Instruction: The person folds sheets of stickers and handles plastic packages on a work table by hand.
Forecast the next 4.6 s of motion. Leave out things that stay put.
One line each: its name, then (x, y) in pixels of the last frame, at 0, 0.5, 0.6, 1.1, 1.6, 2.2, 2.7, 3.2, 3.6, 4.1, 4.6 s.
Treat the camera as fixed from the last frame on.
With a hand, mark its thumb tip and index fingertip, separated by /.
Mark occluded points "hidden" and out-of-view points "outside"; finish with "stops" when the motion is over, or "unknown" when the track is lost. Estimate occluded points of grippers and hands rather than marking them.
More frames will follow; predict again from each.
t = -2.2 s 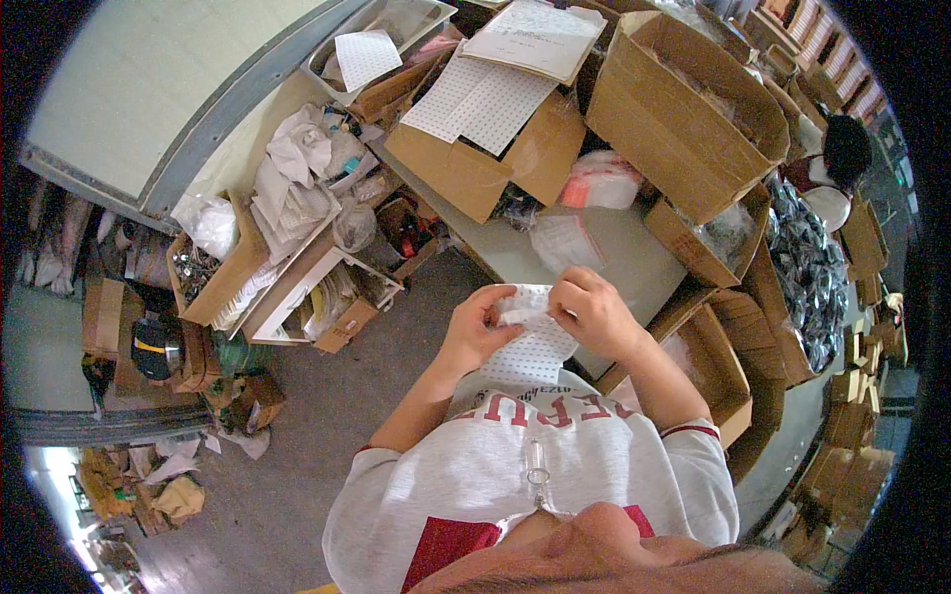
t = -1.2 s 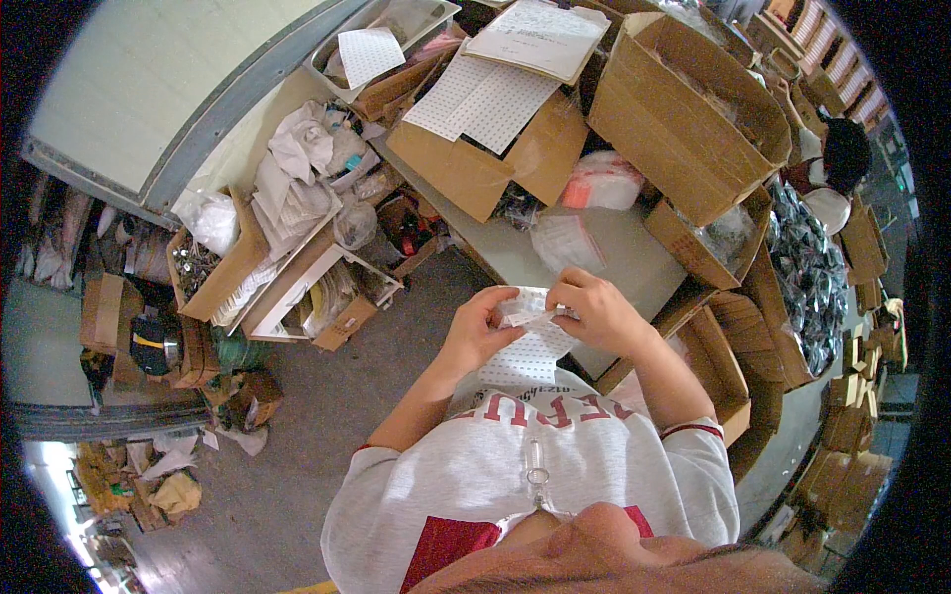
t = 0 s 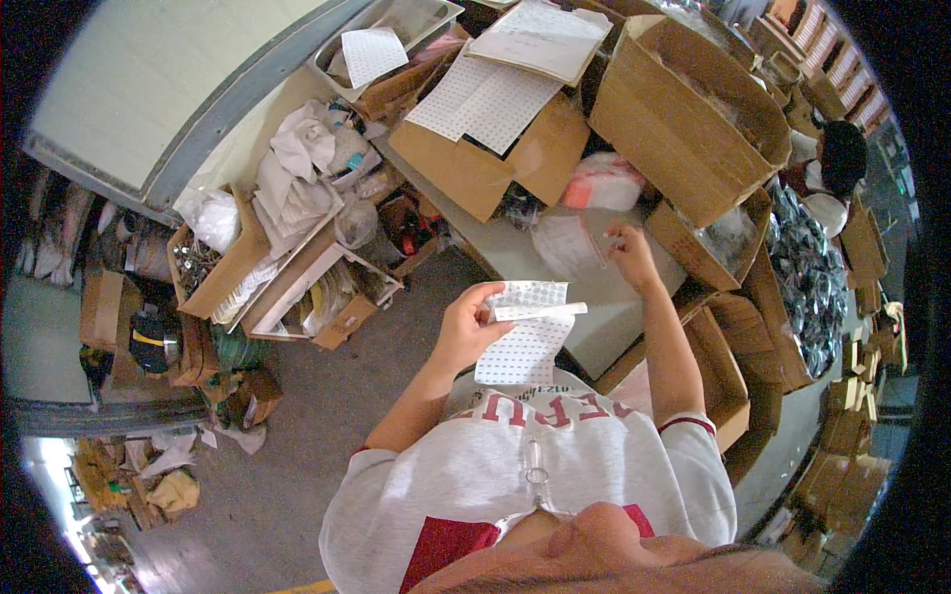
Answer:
white sticker sheet: (525, 331) (514, 331) (514, 330) (512, 328) (512, 326) (558, 334) (563, 337) (562, 338) (563, 340) (557, 337) (535, 331)
left hand: (509, 327)/(503, 290) (498, 325)/(487, 291) (494, 326)/(484, 290) (495, 324)/(483, 290) (495, 322)/(485, 288) (531, 338)/(535, 266) (536, 343)/(541, 273) (535, 349)/(540, 271) (537, 352)/(547, 280) (539, 344)/(542, 272) (515, 339)/(506, 270)
right hand: (608, 252)/(607, 238) (608, 268)/(618, 248) (606, 268)/(618, 249) (586, 252)/(590, 244) (587, 253)/(587, 252) (564, 288)/(548, 267) (561, 294)/(547, 267) (561, 290)/(546, 267) (563, 280)/(556, 260) (564, 272)/(569, 263) (592, 252)/(601, 240)

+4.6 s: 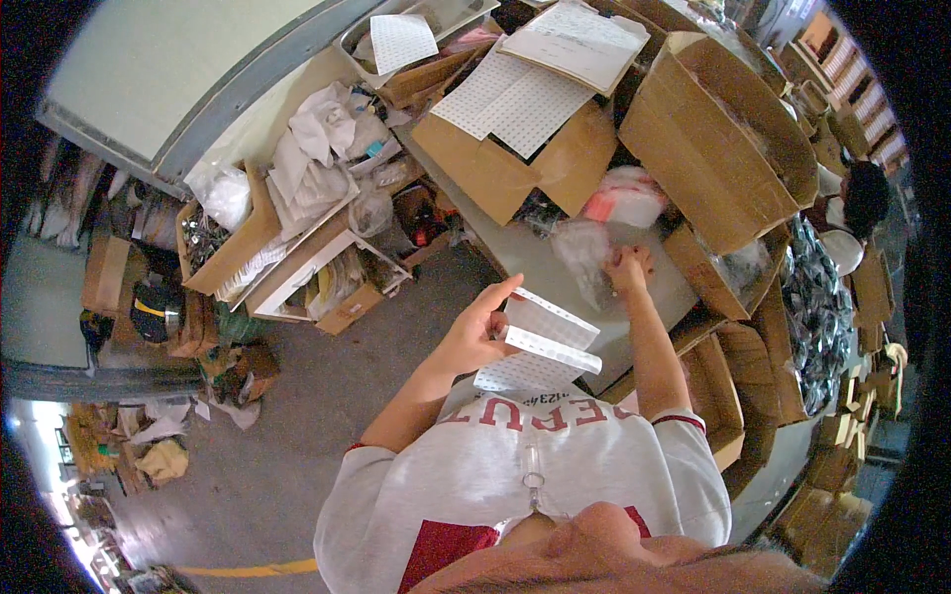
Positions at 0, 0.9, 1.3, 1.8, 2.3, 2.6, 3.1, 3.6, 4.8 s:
white sticker sheet: (544, 345) (571, 355) (572, 356) (555, 342) (551, 330) (555, 329) (560, 350) (562, 349) (515, 325)
left hand: (523, 350)/(521, 279) (547, 361)/(556, 285) (549, 363)/(558, 291) (534, 348)/(529, 275) (520, 338)/(520, 297) (525, 338)/(524, 298) (525, 357)/(536, 303) (528, 364)/(551, 315) (497, 324)/(484, 269)
right hand: (606, 266)/(617, 254) (572, 293)/(573, 271) (565, 297)/(571, 286) (599, 249)/(600, 247) (602, 271)/(608, 261) (589, 316)/(596, 292) (576, 325)/(579, 302) (585, 324)/(588, 313) (627, 294)/(633, 282)

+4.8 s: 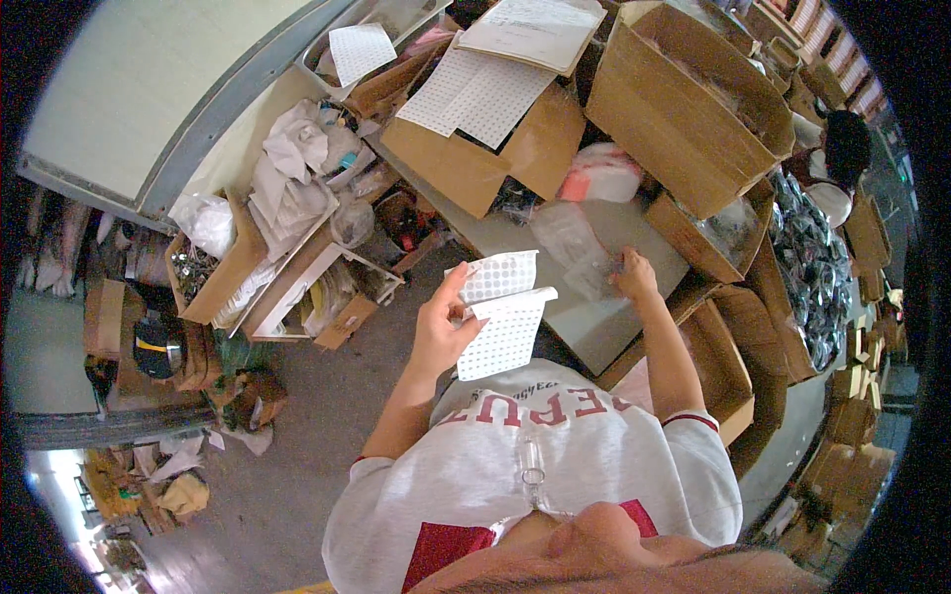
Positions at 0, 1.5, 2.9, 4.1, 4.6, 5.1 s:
bunch of clear plastic bags: (574, 252) (580, 254) (567, 245) (572, 249) (572, 243) (651, 298)
left hand: (484, 316)/(463, 263) (508, 316)/(478, 262) (488, 309)/(459, 264) (479, 305)/(449, 263) (477, 307)/(446, 262) (482, 301)/(455, 257)
right hand: (615, 271)/(620, 258) (530, 310)/(526, 298) (597, 271)/(598, 257) (611, 271)/(618, 262) (600, 255)/(609, 249) (683, 297)/(688, 283)

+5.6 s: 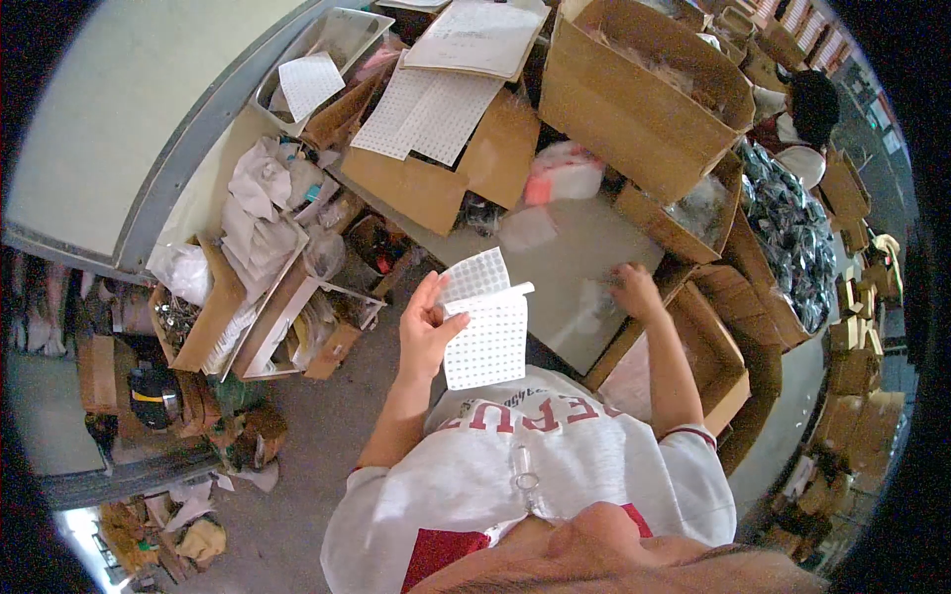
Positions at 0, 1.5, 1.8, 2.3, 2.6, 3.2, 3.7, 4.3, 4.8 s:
white sticker sheet: (484, 319) (495, 319) (512, 331) (517, 340) (522, 339) (488, 333) (490, 334) (492, 328) (507, 331)
bunch of clear plastic bags: (526, 227) (526, 227) (526, 227) (526, 227) (526, 227) (552, 253) (544, 243) (541, 255) (541, 255)
left hand: (465, 315)/(434, 273) (475, 331)/(452, 279) (497, 349)/(491, 307) (504, 359)/(498, 321) (506, 354)/(497, 316) (478, 341)/(458, 306) (479, 345)/(461, 313) (487, 338)/(464, 308) (501, 343)/(492, 334)
right hand: (615, 283)/(619, 275) (556, 271)/(554, 244) (516, 307)/(507, 285) (511, 314)/(507, 306) (538, 305)/(535, 299) (603, 275)/(602, 259) (574, 248)/(577, 240) (526, 314)/(524, 297) (520, 327)/(517, 314)

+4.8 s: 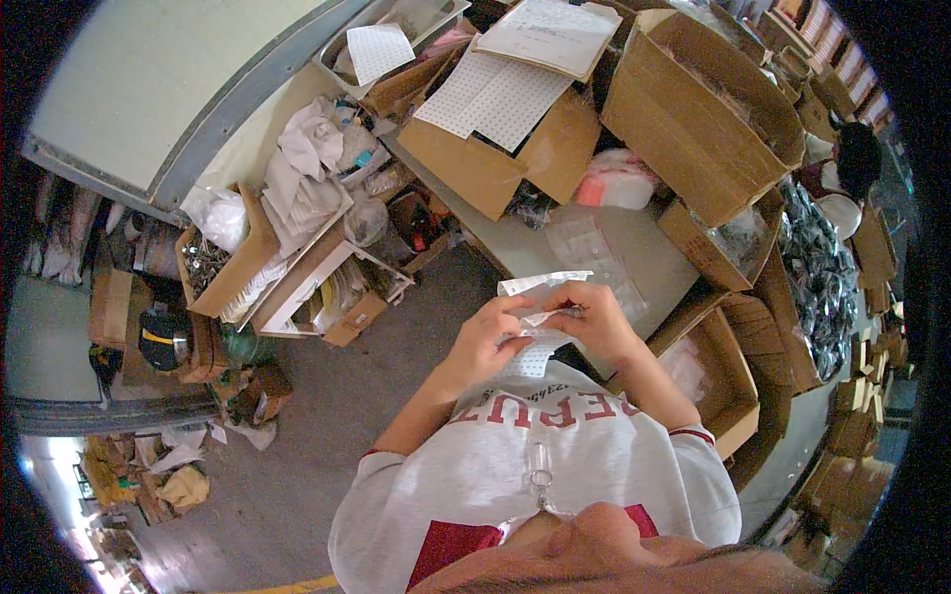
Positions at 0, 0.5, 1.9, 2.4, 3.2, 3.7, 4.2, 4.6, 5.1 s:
white sticker sheet: (538, 324) (540, 323) (543, 337) (531, 325) (513, 322) (514, 321) (524, 319) (522, 317) (518, 314)
left hand: (530, 335)/(523, 323) (528, 342)/(535, 328) (533, 345)/(543, 317) (514, 328)/(514, 297) (495, 325)/(492, 295) (500, 329)/(497, 299) (519, 324)/(513, 292) (509, 319)/(502, 288) (504, 315)/(493, 285)
right hand: (551, 322)/(550, 309) (551, 327)/(547, 317) (561, 323)/(560, 313) (636, 271)/(634, 259) (622, 265)/(629, 252) (592, 248)/(599, 239) (532, 317)/(528, 305) (583, 302)/(583, 293) (629, 297)/(635, 279)

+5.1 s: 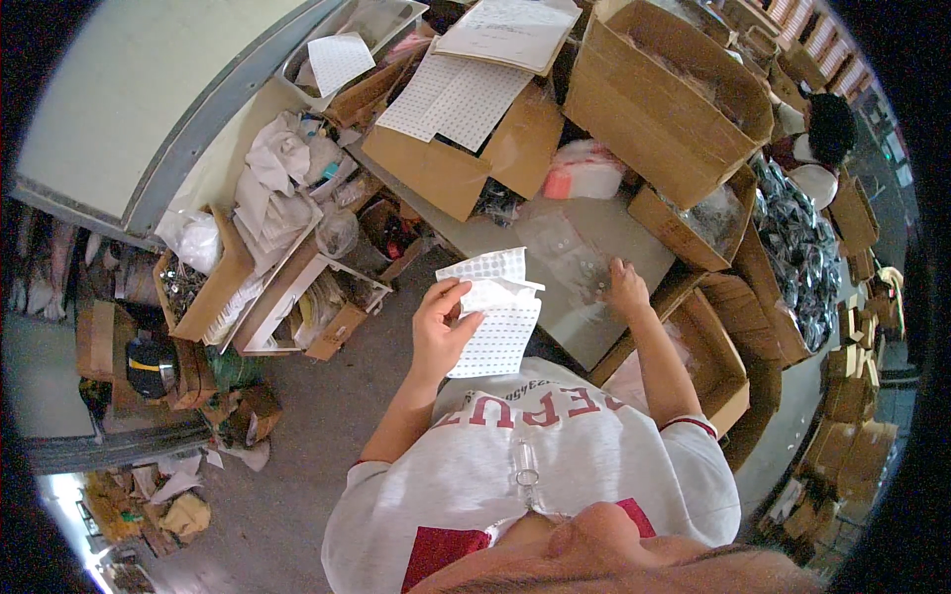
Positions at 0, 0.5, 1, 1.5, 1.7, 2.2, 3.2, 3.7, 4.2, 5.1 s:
white sticker sheet: (495, 313) (484, 315) (484, 318) (489, 317) (484, 318) (484, 320) (515, 326) stops
left hand: (481, 316)/(468, 286) (468, 321)/(455, 289) (470, 322)/(456, 294) (476, 320)/(464, 290) (469, 322)/(456, 293) (468, 324)/(455, 295) (507, 345)/(522, 329) (510, 346)/(512, 327) stops
right hand: (608, 287)/(612, 268) (582, 260)/(590, 249) (574, 246)/(591, 243) (595, 269)/(607, 268) (592, 264)/(603, 253) (594, 260)/(603, 243) (514, 309)/(512, 292) (529, 320)/(530, 303) (527, 331)/(526, 311) (529, 323)/(529, 303)

